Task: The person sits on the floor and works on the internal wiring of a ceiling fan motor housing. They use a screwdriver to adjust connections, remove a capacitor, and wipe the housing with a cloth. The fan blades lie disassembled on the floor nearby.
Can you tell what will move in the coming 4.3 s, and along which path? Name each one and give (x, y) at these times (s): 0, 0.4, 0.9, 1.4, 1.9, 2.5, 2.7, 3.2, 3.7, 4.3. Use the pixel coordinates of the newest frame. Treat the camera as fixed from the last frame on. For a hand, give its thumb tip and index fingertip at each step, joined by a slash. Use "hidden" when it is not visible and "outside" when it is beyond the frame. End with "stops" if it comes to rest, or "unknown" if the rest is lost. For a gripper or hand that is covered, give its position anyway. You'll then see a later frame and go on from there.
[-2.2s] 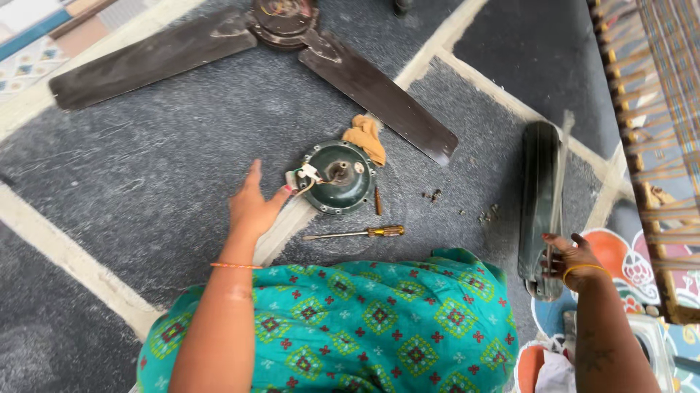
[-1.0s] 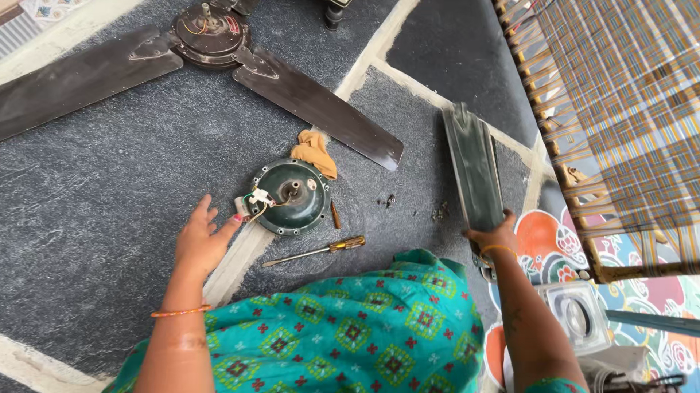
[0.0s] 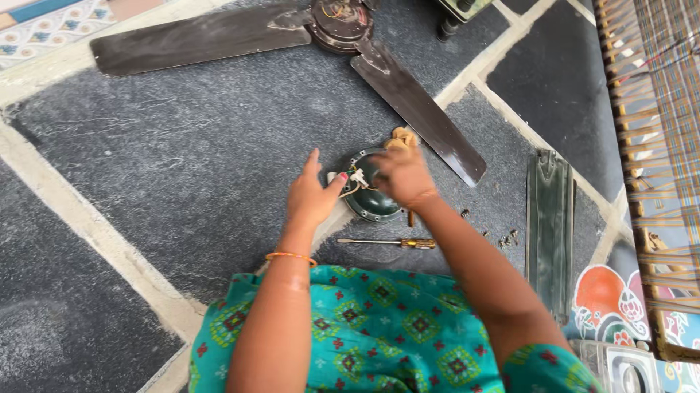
grey cylindrical capacitor: (332, 179) (339, 181) (347, 184) (354, 185) (351, 180) (343, 181) (345, 184) (354, 195) (357, 185) (357, 179)
white wire connector with leads: (358, 177) (381, 176) (391, 169) (391, 160) (391, 157) (388, 156) (387, 158) (386, 160) (391, 156) (395, 155)
left hand: (343, 177)/(312, 149) (355, 179)/(325, 147) (360, 193)/(337, 163) (368, 201)/(353, 168) (368, 210)/(355, 173) (361, 191)/(335, 166) (357, 186)/(337, 168) (352, 190)/(337, 175) (355, 178)/(343, 160) (355, 170)/(341, 149)
right hand: (376, 183)/(372, 161) (375, 183)/(379, 176) (400, 178)/(403, 171) (399, 167)/(401, 159) (401, 160)/(402, 153) (400, 160)/(400, 154) (401, 159)/(399, 154) (398, 161)/(399, 151) (404, 158)/(404, 148) (409, 156)/(409, 151)

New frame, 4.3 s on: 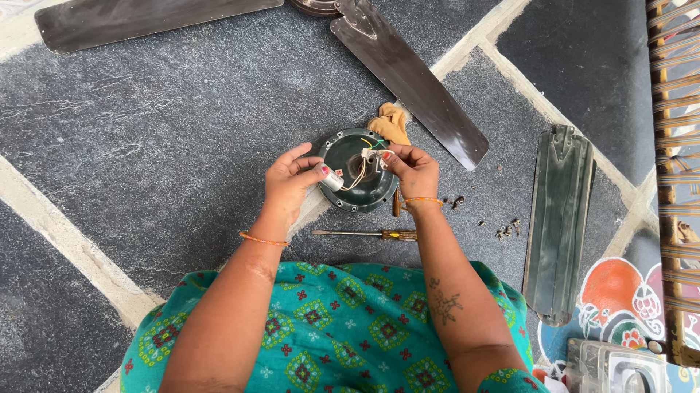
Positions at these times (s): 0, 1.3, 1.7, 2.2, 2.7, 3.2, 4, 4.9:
grey cylindrical capacitor: (330, 178) (323, 173) (320, 167) (315, 156) (316, 145) stops
white wire connector with leads: (370, 154) (373, 163) (370, 163) (363, 169) (361, 172) (367, 170) (351, 169) (358, 169)
left hand: (323, 171)/(311, 145) (320, 171)/(305, 147) (325, 176)/(310, 151) (324, 178)/(311, 157) (323, 179)/(312, 158) (323, 180)/(312, 159) (324, 188)/(317, 165) (328, 190)/(320, 166)
right hand: (387, 155)/(388, 149) (375, 178)/(383, 177) (375, 177)/(381, 173) (363, 181)/(370, 183) (353, 177)/(355, 180) (368, 183)/(373, 185) (350, 181)/(347, 178) (458, 162)/(454, 158)

